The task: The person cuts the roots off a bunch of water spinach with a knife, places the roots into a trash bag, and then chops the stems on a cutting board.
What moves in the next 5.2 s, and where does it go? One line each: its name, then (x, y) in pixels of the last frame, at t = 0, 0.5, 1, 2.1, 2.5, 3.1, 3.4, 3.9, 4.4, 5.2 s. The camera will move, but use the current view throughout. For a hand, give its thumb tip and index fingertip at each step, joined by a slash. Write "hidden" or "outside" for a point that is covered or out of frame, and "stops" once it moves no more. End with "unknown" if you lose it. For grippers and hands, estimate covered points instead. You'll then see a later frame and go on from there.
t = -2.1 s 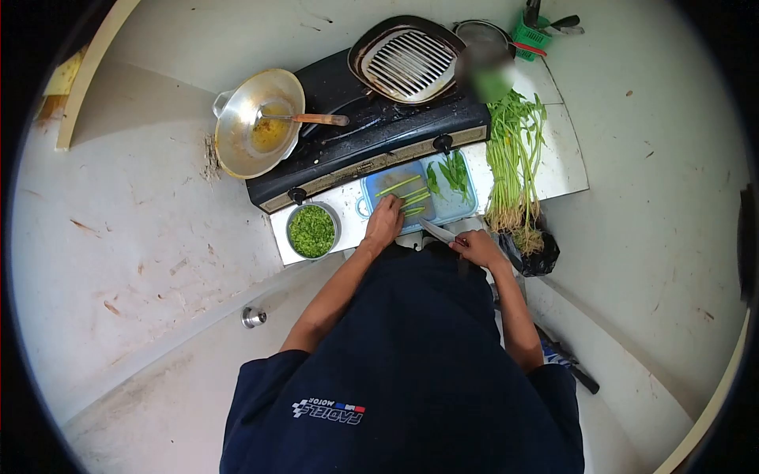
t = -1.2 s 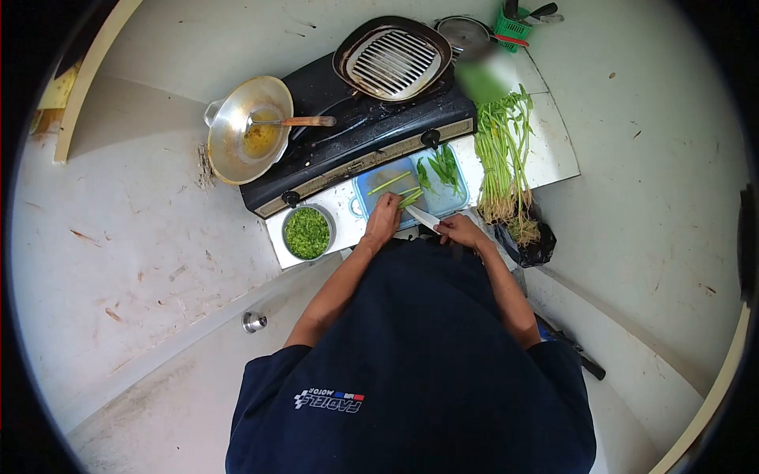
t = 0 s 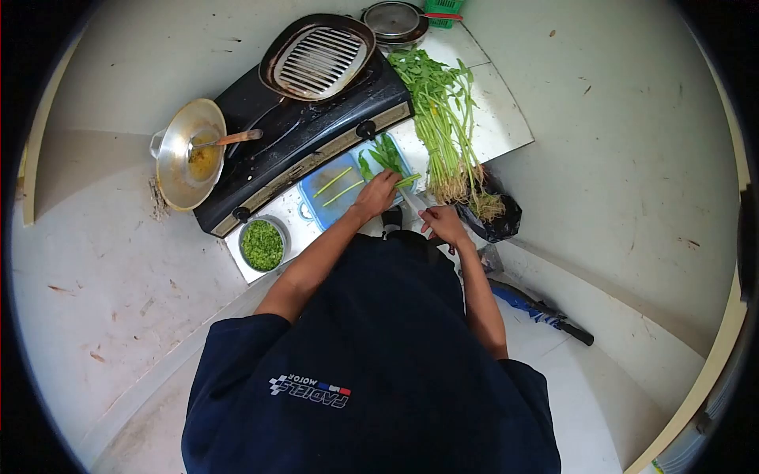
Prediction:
kitchen knife: (417, 206) (433, 211) (397, 192) (353, 195) (347, 201) (343, 201) (341, 201) (334, 202) stops
pair of cut water spinach stems: (338, 187) (338, 187) (343, 181) (330, 200) (329, 202) stops
left hand: (395, 191)/(400, 179) (394, 195)/(397, 178) (345, 193)/(337, 174) (326, 209)/(325, 198) (324, 212)/(323, 200) (324, 209)/(322, 197) (321, 210)/(319, 197) (315, 208)/(318, 198) stops
right hand: (420, 212)/(422, 220) (439, 222)/(445, 226) (406, 203)/(417, 203) (364, 205)/(366, 198) (354, 212)/(360, 201) (348, 212)/(355, 207) (350, 213)/(361, 209) (339, 215)/(351, 211) stops

